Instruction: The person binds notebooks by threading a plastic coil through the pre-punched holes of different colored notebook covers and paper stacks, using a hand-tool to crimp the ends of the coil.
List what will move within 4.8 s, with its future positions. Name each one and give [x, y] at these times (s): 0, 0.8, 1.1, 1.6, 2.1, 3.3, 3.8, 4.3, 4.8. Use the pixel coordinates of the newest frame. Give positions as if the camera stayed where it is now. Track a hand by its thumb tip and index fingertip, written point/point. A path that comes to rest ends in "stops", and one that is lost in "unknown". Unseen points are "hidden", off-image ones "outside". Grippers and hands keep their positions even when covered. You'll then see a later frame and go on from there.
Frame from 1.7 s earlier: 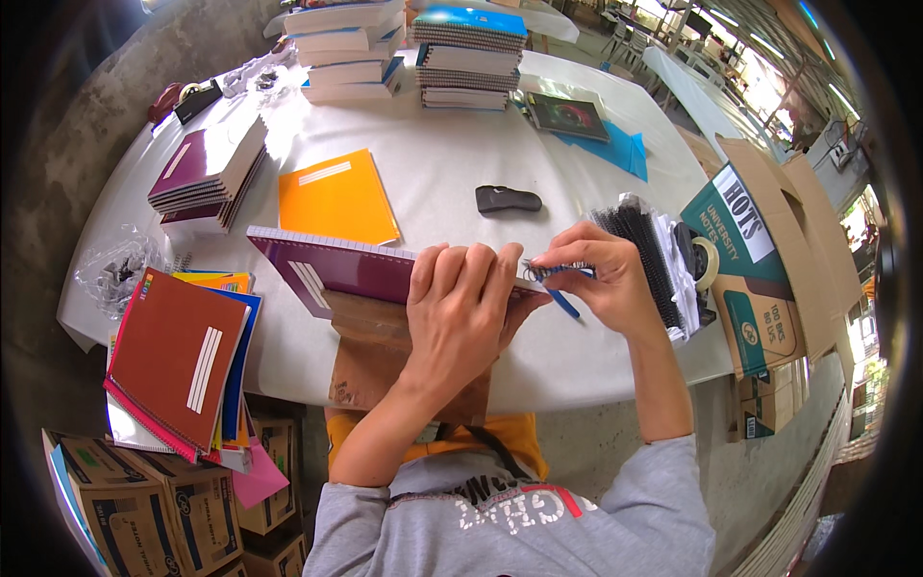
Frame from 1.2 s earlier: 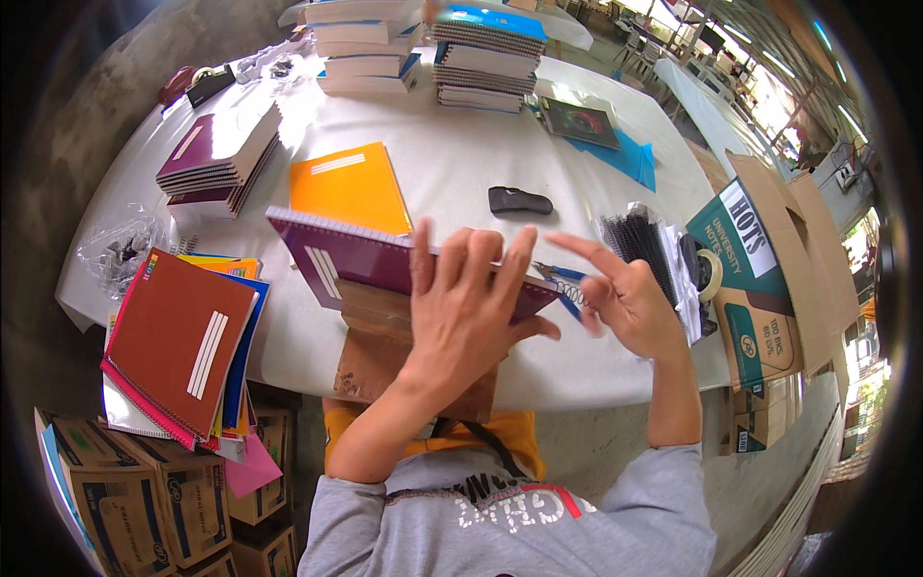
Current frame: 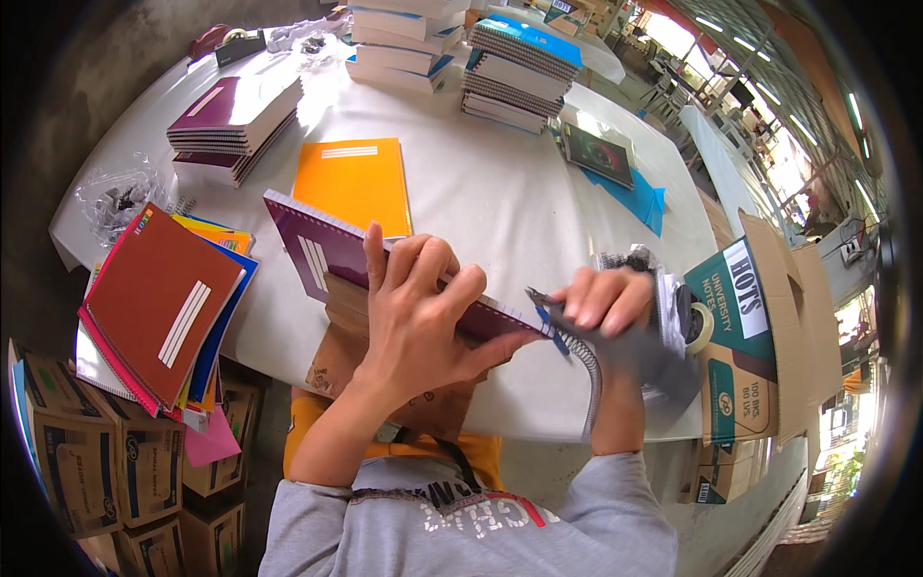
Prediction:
purple notebook: [378, 277] [374, 281] [374, 283] [370, 272] [361, 271] [413, 280] [426, 285] [427, 276] [417, 272]
black spiral coil: [593, 369] [593, 362] [588, 360] [517, 332] [592, 362] [542, 323] [482, 270] [458, 243] [430, 250]
black rubber pad: [635, 353] [556, 304] [616, 333] [584, 391] [538, 309] [483, 279] [417, 213] [387, 193] [364, 171]
left hand: [519, 335]/[461, 302] [520, 334]/[466, 311] [523, 340]/[464, 292] [521, 344]/[469, 242] [521, 329]/[467, 211] [428, 268]/[369, 219] [406, 263]/[343, 217] [391, 245]/[318, 198] [381, 244]/[298, 180]
right hand: [615, 315]/[613, 315] [531, 314]/[536, 295] [556, 324]/[555, 313] [568, 353]/[566, 338] [516, 280]/[505, 274] [452, 243]/[441, 243] [438, 202]/[415, 197] [420, 191]/[402, 177] [390, 187]/[366, 164]

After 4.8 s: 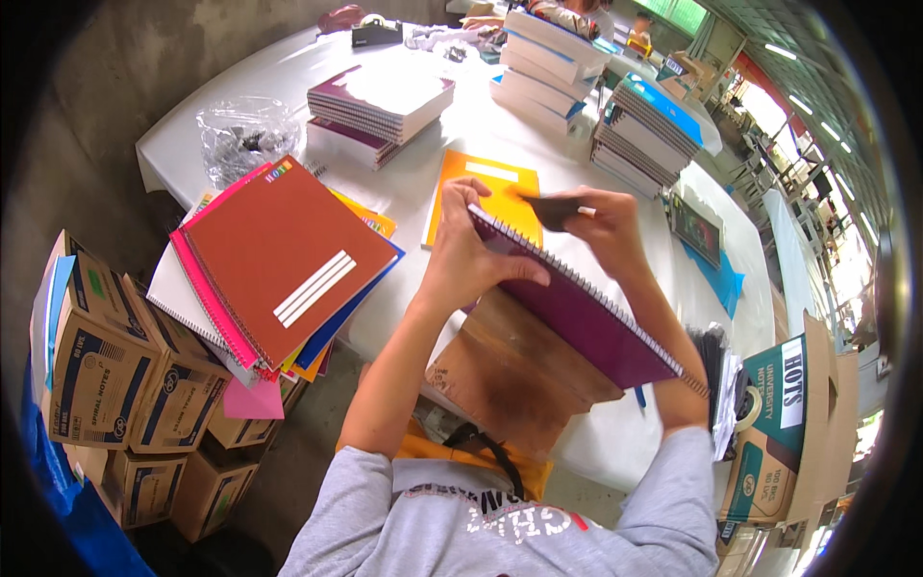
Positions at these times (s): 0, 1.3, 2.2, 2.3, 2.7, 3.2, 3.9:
purple notebook: [562, 306] [545, 345] [561, 323] [553, 320] [290, 169] [267, 258] [267, 258]
orange notebook: [485, 195] [485, 195] [485, 195] [485, 195] [485, 195] [485, 195] [509, 222]
black spiral coil: [588, 291] [619, 388] [629, 360] [620, 359] [178, 220] [210, 313] [210, 313]
black rubber pad: [554, 209] [638, 299] stops
blue-handled pliers: [639, 392] [646, 376] [558, 463] [570, 451] [653, 395] [638, 390] [638, 390]
left hand: [544, 274]/[477, 193] [565, 409]/[592, 400] [558, 408]/[592, 398] [560, 391]/[576, 383] [209, 302]/[209, 309] [494, 299]/[474, 257] [470, 260]/[451, 234]
right hand: [561, 227]/[547, 201] [634, 389]/[642, 370] [572, 467]/[550, 441] [576, 463]/[565, 433] [647, 399]/[655, 382] [614, 318]/[621, 286] [541, 236]/[537, 231]

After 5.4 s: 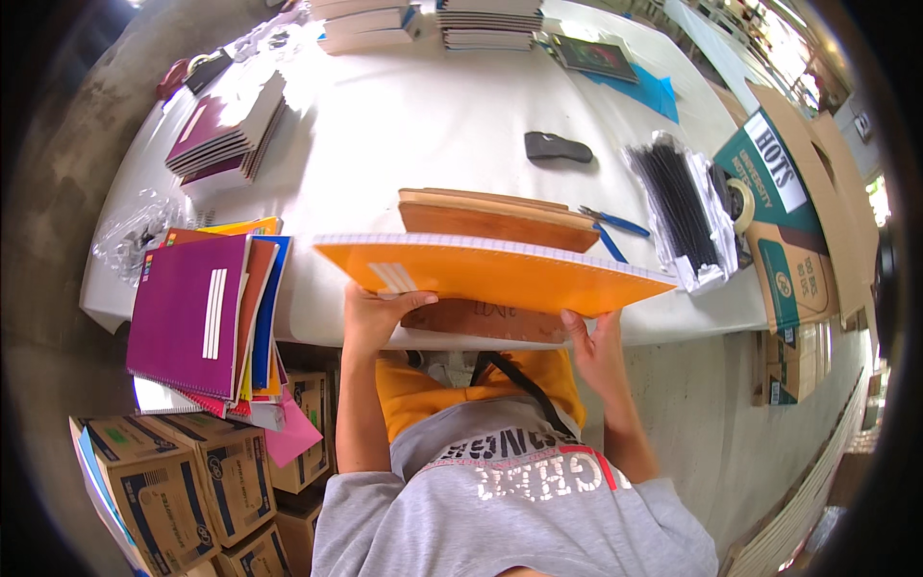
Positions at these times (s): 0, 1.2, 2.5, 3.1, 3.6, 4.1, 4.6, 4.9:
orange notebook: [493, 274] [487, 194] [461, 165] [454, 165] [443, 163] [427, 172] stops
black spiral coil: hidden hidden [643, 190] [623, 196] [642, 193] [661, 276] [652, 257] [665, 257]
black rubber pad: [557, 149] [557, 149] [557, 149] [557, 149] [557, 149] [557, 147] [666, 191] [667, 199]
left hand: [426, 294]/[412, 273] [392, 245]/[384, 221] [593, 200]/[570, 167] [601, 202]/[578, 129] [585, 200]/[544, 145] [568, 225]/[519, 194] [584, 217]/[521, 186] [581, 212]/[522, 185]
right hand: [564, 315]/[578, 289] [642, 190]/[638, 181] [654, 197]/[639, 156] [634, 199]/[617, 189] [633, 193]/[625, 173] [590, 166]/[575, 152] [624, 200]/[614, 193] [650, 195]/[633, 186]

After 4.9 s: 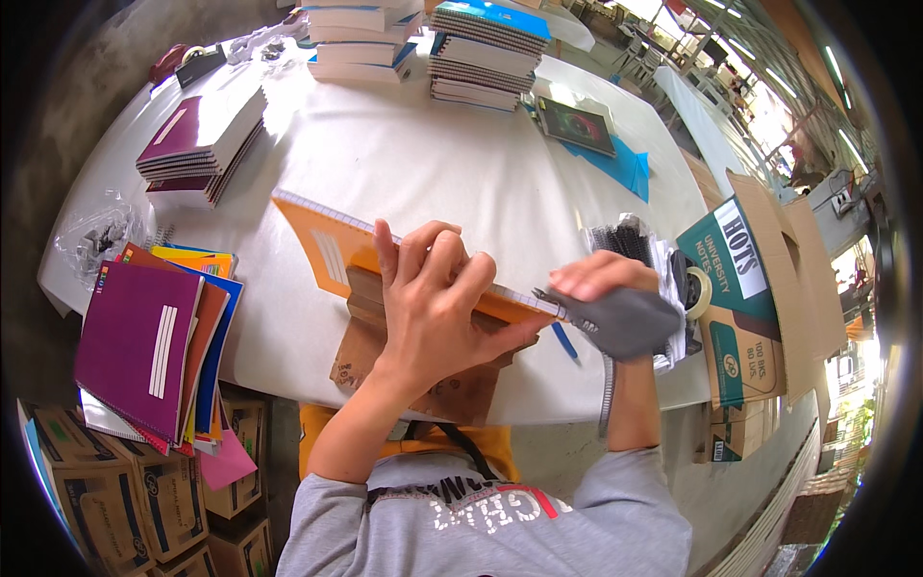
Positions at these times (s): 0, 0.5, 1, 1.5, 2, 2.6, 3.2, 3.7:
orange notebook: [384, 265] [380, 263] [378, 267] [411, 266] [423, 265] [418, 267] [425, 253] [431, 261]
black spiral coil: [607, 375] [604, 373] [618, 394] [573, 309] [539, 256] [519, 269] [467, 233] [454, 238]
black rubber pad: [620, 320] [615, 348] [600, 341] [558, 275] [476, 203] [513, 229] [399, 182] [378, 164]
left hand: [531, 316]/[476, 287] [534, 316]/[473, 283] [518, 306]/[488, 224] [457, 259]/[385, 210] [457, 263]/[385, 219] [419, 246]/[345, 210] [397, 229]/[300, 171] [387, 233]/[303, 185]
right hand: [603, 314]/[588, 302] [595, 322]/[585, 318] [566, 274]/[555, 270] [548, 243]/[539, 224] [497, 217]/[483, 207] [473, 201]/[455, 178] [422, 195]/[400, 177] [377, 182]/[347, 170]

